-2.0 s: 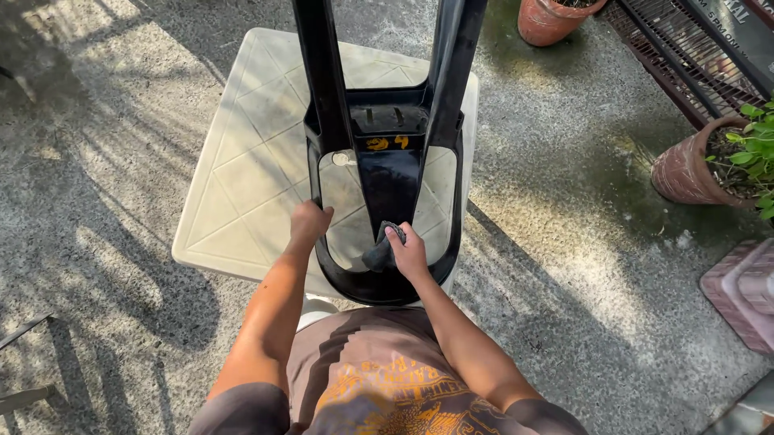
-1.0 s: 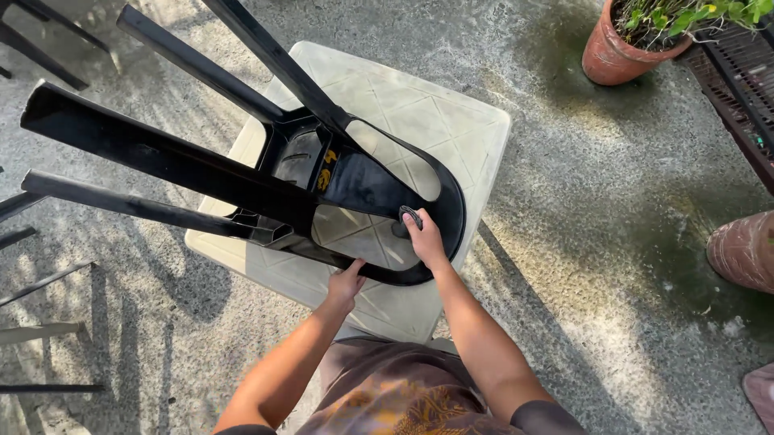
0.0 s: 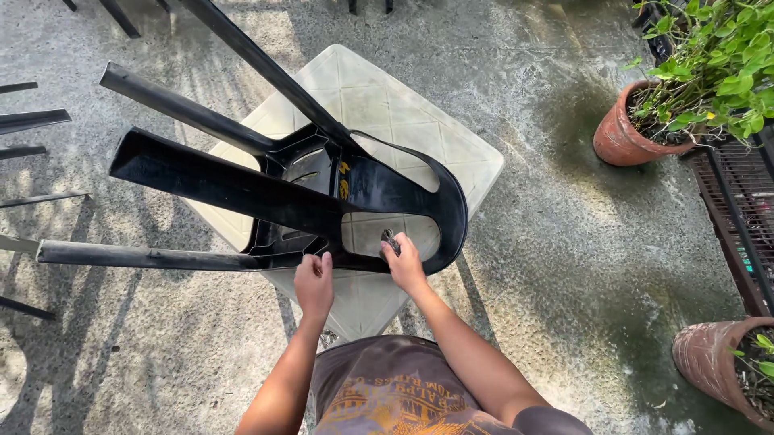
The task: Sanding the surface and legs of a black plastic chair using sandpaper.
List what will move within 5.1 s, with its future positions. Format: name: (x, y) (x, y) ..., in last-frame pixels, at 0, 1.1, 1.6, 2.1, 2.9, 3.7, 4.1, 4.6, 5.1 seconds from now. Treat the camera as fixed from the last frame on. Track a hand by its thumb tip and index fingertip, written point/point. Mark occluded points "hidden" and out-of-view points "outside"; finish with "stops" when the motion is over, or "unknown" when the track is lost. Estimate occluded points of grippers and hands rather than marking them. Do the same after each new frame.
black plastic chair: (339, 184) (350, 159) (359, 145) (349, 146) (345, 137) stops
dark gray sandpaper piece: (389, 243) (392, 216) (404, 212) (393, 216) (409, 208) (405, 212) (397, 214) (383, 208) (403, 198)
left hand: (331, 255)/(326, 274) (360, 204)/(359, 202) (377, 212)/(359, 204) (381, 206)/(357, 203) (380, 214)/(361, 206) (382, 202)/(359, 194) (385, 203)/(361, 195) (386, 206)/(357, 186) (381, 207)/(361, 195)
right hand: (382, 244)/(394, 248) (386, 231)/(395, 218) (395, 215)/(404, 211) (388, 223)/(391, 216) (411, 199)/(417, 195) (403, 205)/(404, 202) (395, 208)/(398, 203) (379, 219)/(382, 209) (401, 193)/(404, 186)

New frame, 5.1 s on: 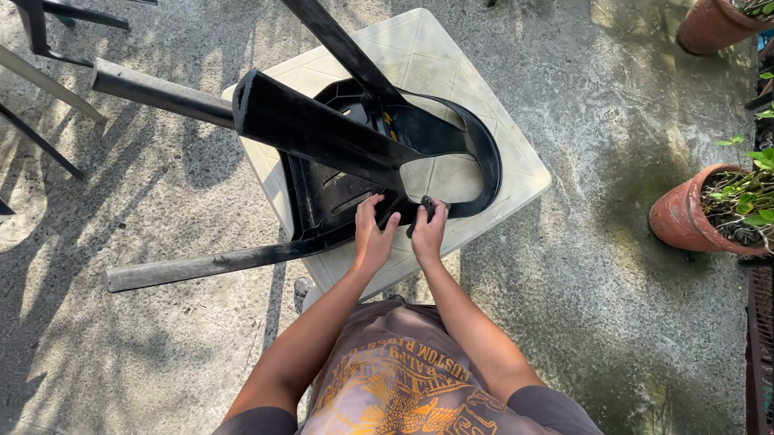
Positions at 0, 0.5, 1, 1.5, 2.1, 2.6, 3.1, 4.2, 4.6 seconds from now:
black plastic chair: (382, 130) (376, 136) (375, 141) (376, 139) (364, 143) (366, 143) (365, 141) (365, 141) (355, 139)
dark gray sandpaper piece: (423, 211) (424, 216) (435, 226) (421, 222) (391, 232) (393, 232) (431, 231) (389, 223) (392, 219)
left hand: (398, 216)/(382, 198) (393, 215)/(375, 194) (383, 224)/(369, 203) (389, 182)/(383, 188) (367, 200)/(353, 195) (370, 213)/(350, 202) (370, 211)/(350, 198) (372, 217)/(345, 198) (375, 214)/(334, 193)
right hand: (423, 206)/(429, 200) (425, 209)/(430, 205) (441, 217)/(446, 211) (423, 214)/(426, 206) (391, 227)/(397, 218) (398, 225)/(405, 219) (433, 223)/(439, 221) (378, 226)/(390, 214) (380, 232)/(387, 214)

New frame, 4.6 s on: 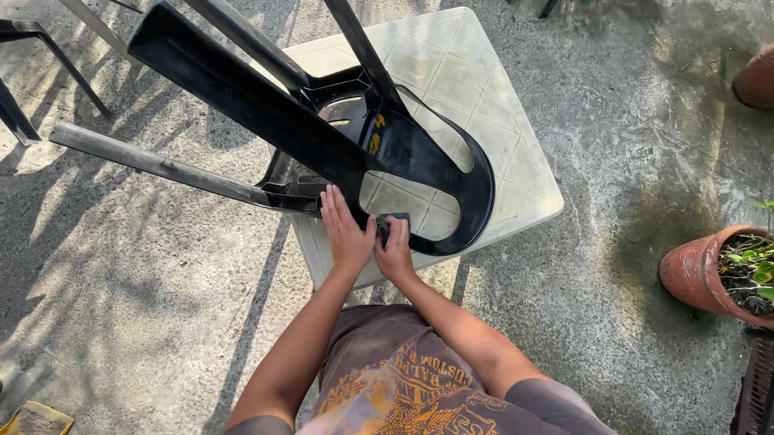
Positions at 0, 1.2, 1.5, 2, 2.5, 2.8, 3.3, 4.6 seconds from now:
black plastic chair: (373, 135) (384, 122) (379, 118) (368, 113) (359, 112) (367, 109) (369, 128) (328, 153)
dark gray sandpaper piece: (391, 225) (413, 221) (457, 219) (457, 212) (477, 208) (471, 208) (454, 206) (455, 210)
left hand: (375, 216)/(338, 186) (399, 210)/(347, 185) (398, 209)/(345, 181) (431, 223)/(419, 196) (435, 230)/(425, 207) (441, 234)/(429, 205) (450, 238)/(426, 223) (433, 204)/(423, 210)
right hand: (376, 235)/(387, 219) (413, 239)/(412, 229) (453, 239)/(453, 233) (453, 232)/(453, 226) (467, 216)/(470, 213) (470, 206)/(474, 204) (457, 198)/(458, 196) (455, 200)/(457, 192)

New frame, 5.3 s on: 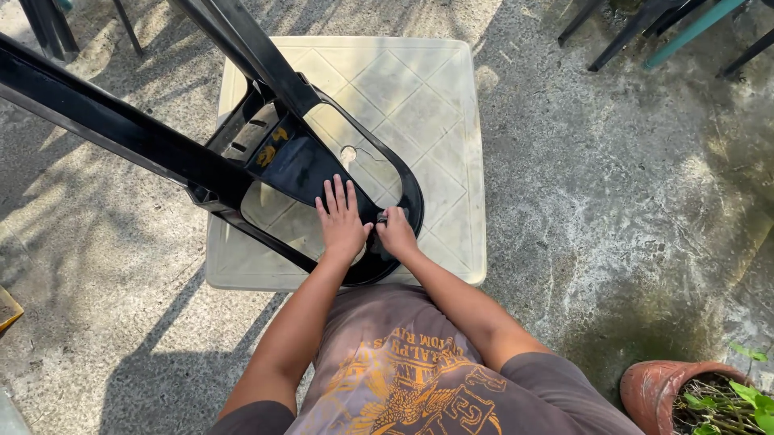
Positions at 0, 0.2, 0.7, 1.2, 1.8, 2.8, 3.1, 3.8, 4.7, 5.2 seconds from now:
black plastic chair: (272, 147) (272, 154) (274, 165) (262, 163) (289, 139) (313, 118) (313, 121) (332, 139) (332, 156) (291, 120)
dark gray sandpaper piece: (382, 221) (400, 227) (404, 208) (387, 214) (393, 230) (394, 249) (395, 240) (343, 226) (381, 311) (391, 313)
left hand: (369, 223)/(346, 181) (378, 234)/(354, 188) (385, 245)/(380, 215) (345, 243)/(331, 233) (335, 217)/(328, 212) (366, 259)/(351, 208) (380, 294)/(369, 250) (343, 272)/(339, 254) (342, 235)/(348, 247) (294, 206)/(319, 212)
right hand: (379, 222)/(387, 213) (404, 212)/(412, 209) (405, 208)/(411, 204) (390, 218)/(389, 208) (390, 226)/(392, 220) (404, 230)/(408, 227) (397, 225)/(401, 220) (344, 217)/(344, 208) (407, 284)/(404, 282) (401, 271)/(402, 270)

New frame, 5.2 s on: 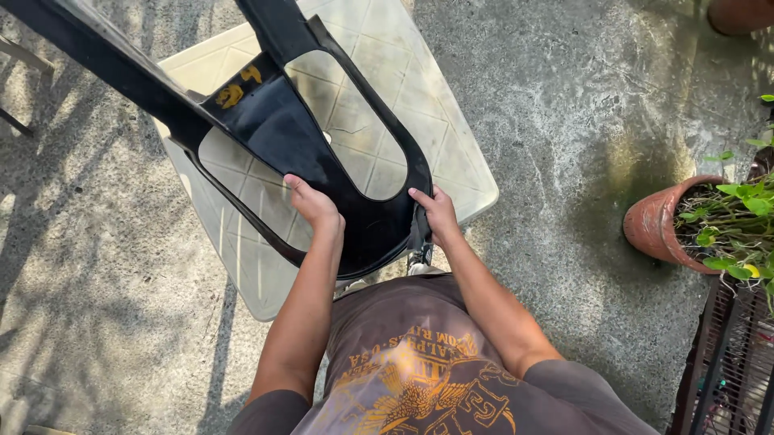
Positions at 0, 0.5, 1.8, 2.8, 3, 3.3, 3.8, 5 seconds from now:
black plastic chair: (242, 91) (262, 86) (325, 76) (317, 132) stops
dark gray sandpaper piece: (420, 230) (409, 225) (404, 240) (373, 184) (371, 174) (376, 172) (359, 180) (372, 173)
left hand: (285, 179)/(308, 176) (311, 158)/(339, 165) (326, 197)/(326, 201) (401, 208)/(359, 170) (395, 200)/(366, 163) (379, 191)/(363, 166) (347, 184)/(343, 172) (363, 175)/(354, 148)
right hand: (412, 189)/(411, 190) (402, 184)/(412, 185) (398, 202)/(395, 197) (387, 170)/(371, 170) (382, 183)/(380, 155) (386, 181)/(384, 163) (379, 175)/(385, 150) (388, 151)/(383, 152)

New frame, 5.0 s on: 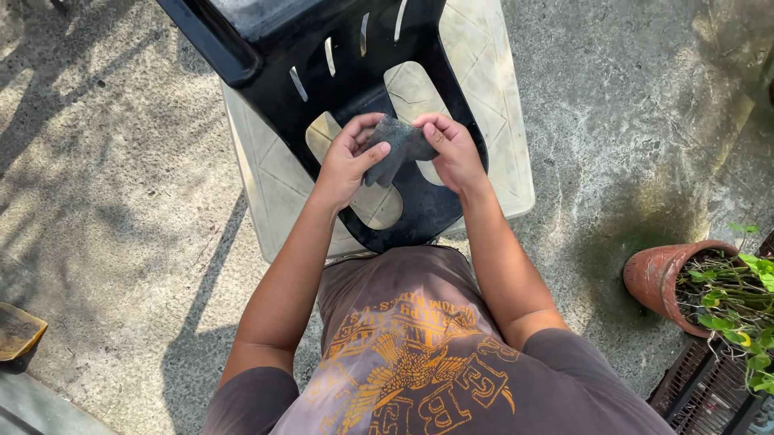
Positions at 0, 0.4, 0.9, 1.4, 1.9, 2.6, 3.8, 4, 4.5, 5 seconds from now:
black plastic chair: (357, 87) (357, 87) (357, 87) (357, 87) (357, 87) (348, 126) (348, 108) (348, 104) (341, 119) (340, 114)
dark gray sandpaper piece: (397, 147) (377, 155) (351, 192) (344, 197) (413, 177) (315, 176) (333, 168) (328, 178) (333, 192) (337, 200)
left hand: (388, 146)/(386, 118) (380, 156)/(381, 121) (332, 165)/(343, 151) (330, 183)/(320, 187) (321, 143)/(275, 131) (271, 191)/(284, 177) (309, 196)/(311, 179) (304, 194)/(304, 180) (323, 207)/(301, 192) (326, 221)/(302, 193)
right hand: (418, 131)/(412, 130) (397, 150)/(384, 143) (364, 164)/(371, 179) (357, 177)/(371, 169) (400, 175)/(402, 167) (304, 180)/(310, 176) (330, 174)/(329, 173) (321, 188)/(322, 188) (327, 200)/(326, 194) (332, 199)/(334, 194)

